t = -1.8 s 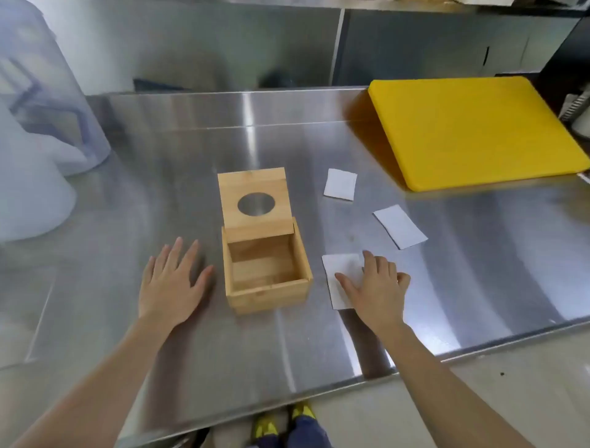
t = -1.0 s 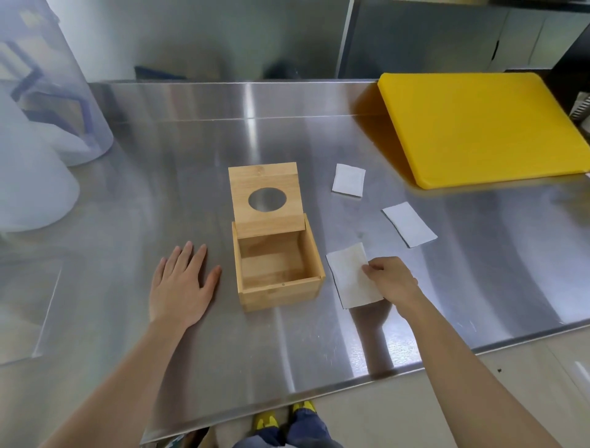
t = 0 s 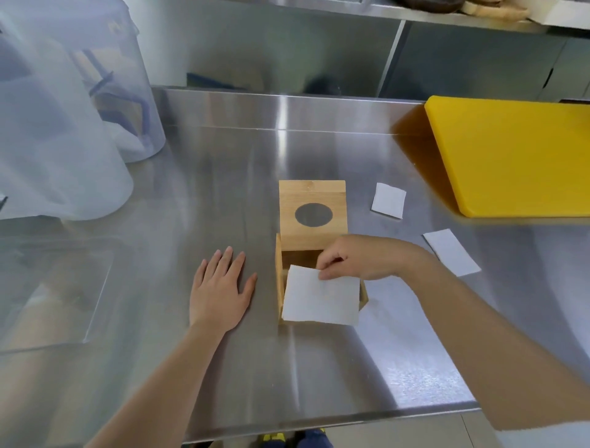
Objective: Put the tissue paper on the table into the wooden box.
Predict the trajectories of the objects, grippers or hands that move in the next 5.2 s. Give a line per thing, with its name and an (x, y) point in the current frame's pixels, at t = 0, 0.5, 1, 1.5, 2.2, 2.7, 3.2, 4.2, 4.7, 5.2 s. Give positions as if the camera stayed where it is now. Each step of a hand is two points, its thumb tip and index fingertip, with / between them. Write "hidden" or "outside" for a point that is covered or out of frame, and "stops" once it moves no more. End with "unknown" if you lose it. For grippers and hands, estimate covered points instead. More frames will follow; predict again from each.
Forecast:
white folded tissue: (321, 296) (305, 289) (314, 287) (314, 287) (314, 287) (314, 287) (314, 287) hidden hidden hidden
white folded tissue: (452, 252) (452, 252) (452, 252) (447, 249) (449, 257) (433, 252) (344, 293) (306, 289) (312, 288) (312, 288)
right hand: (317, 273)/(321, 284) (323, 270)/(321, 280) (332, 243)/(329, 243) (456, 251)/(452, 249) (438, 258)/(456, 249) (435, 240)/(433, 243) (338, 280)/(334, 275) (301, 272)/(305, 269) (361, 205)/(361, 214) (385, 198)/(408, 212)

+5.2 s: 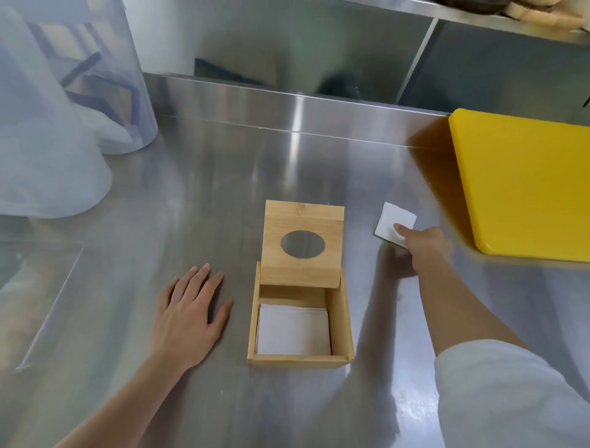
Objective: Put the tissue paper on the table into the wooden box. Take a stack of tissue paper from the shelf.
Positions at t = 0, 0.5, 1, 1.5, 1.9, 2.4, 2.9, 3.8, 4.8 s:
white folded tissue: (395, 224) (397, 226) (395, 229) (341, 369) (304, 347) (287, 329) (296, 325) stops
left hand: (227, 299)/(218, 279) (228, 296)/(217, 282) (230, 298)/(216, 281) (229, 301)/(216, 279) (228, 299)/(217, 277) (228, 300)/(218, 276) (233, 296)/(220, 269) outside outside
right hand: (392, 223)/(417, 240) (393, 236)/(404, 234) (409, 222)/(408, 222) (345, 339)/(347, 349) (292, 323)/(298, 327) (299, 310)/(303, 318) (287, 311)/(286, 297) outside outside

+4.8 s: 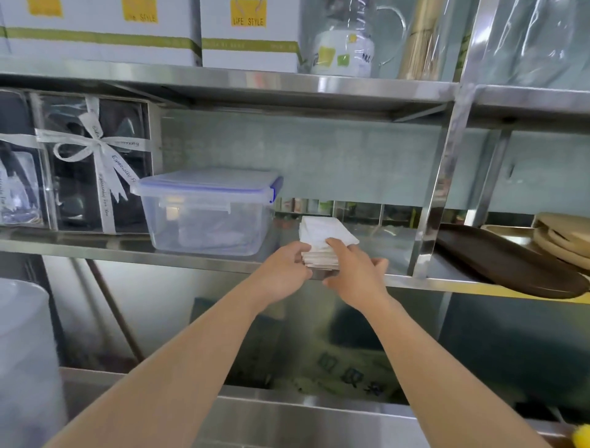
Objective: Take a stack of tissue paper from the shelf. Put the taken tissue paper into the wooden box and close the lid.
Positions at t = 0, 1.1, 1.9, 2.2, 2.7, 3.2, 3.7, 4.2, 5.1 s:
stack of white tissues: (325, 242) (313, 257) (329, 320) outside hidden hidden hidden hidden hidden
left hand: (309, 269)/(313, 247) (312, 264)/(303, 267) (306, 306)/(311, 315) (211, 383)/outside unknown
right hand: (328, 267)/(328, 229) (333, 289)/(352, 255) (352, 345)/(336, 341) outside unknown

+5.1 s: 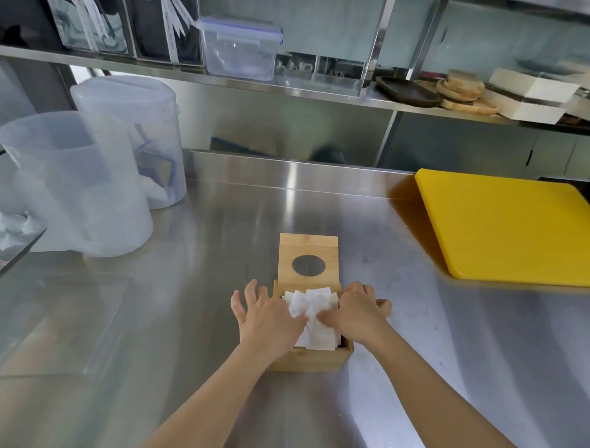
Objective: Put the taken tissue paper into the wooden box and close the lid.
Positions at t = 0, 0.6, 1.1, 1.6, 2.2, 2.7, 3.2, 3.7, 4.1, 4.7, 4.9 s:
wooden box lid with oval hole: (309, 265) (309, 265) (309, 265) (309, 265) (309, 265) (309, 265) (311, 267) (316, 292) (317, 291) (310, 316) (309, 316)
left hand: (303, 305)/(282, 316) (305, 317)/(286, 312) (283, 316)/(286, 304) (293, 326)/(273, 332) (278, 325)/(273, 332) (268, 251)/(273, 256) (285, 266)/(283, 262) (278, 292)/(285, 288) (288, 257)/(284, 264) (287, 325)/(289, 292) (287, 326)/(292, 295)
right hand: (323, 306)/(337, 310) (317, 319)/(329, 318) (321, 318)/(317, 321) (329, 323)/(340, 334) (333, 326)/(341, 333) (345, 270)/(344, 272) (336, 276)/(335, 268) (343, 300)/(341, 297) (353, 263)/(341, 281) (337, 319)/(337, 293) (333, 322)/(336, 293)

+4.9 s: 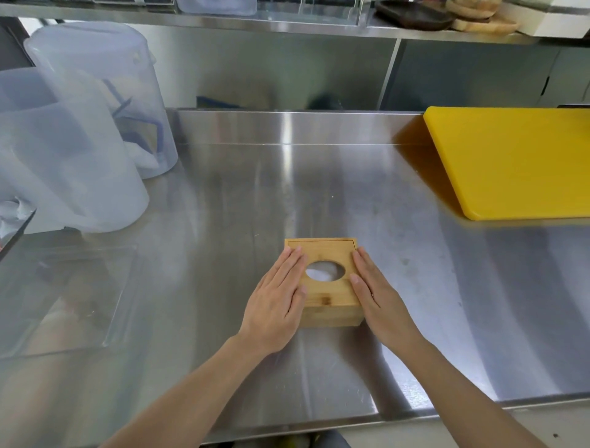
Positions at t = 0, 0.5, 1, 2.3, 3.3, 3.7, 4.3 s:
left hand: (303, 282)/(305, 251) (351, 290)/(321, 249) (351, 301)/(327, 242) (351, 302)/(319, 238) (346, 300)/(331, 259) (318, 277)/(314, 273) (325, 256)/(319, 265)
right hand: (350, 274)/(351, 245) (349, 272)/(343, 261) (329, 269)/(316, 273) (318, 265)/(316, 261) (340, 276)/(343, 273) (332, 267)/(341, 270) (336, 257)/(344, 256)

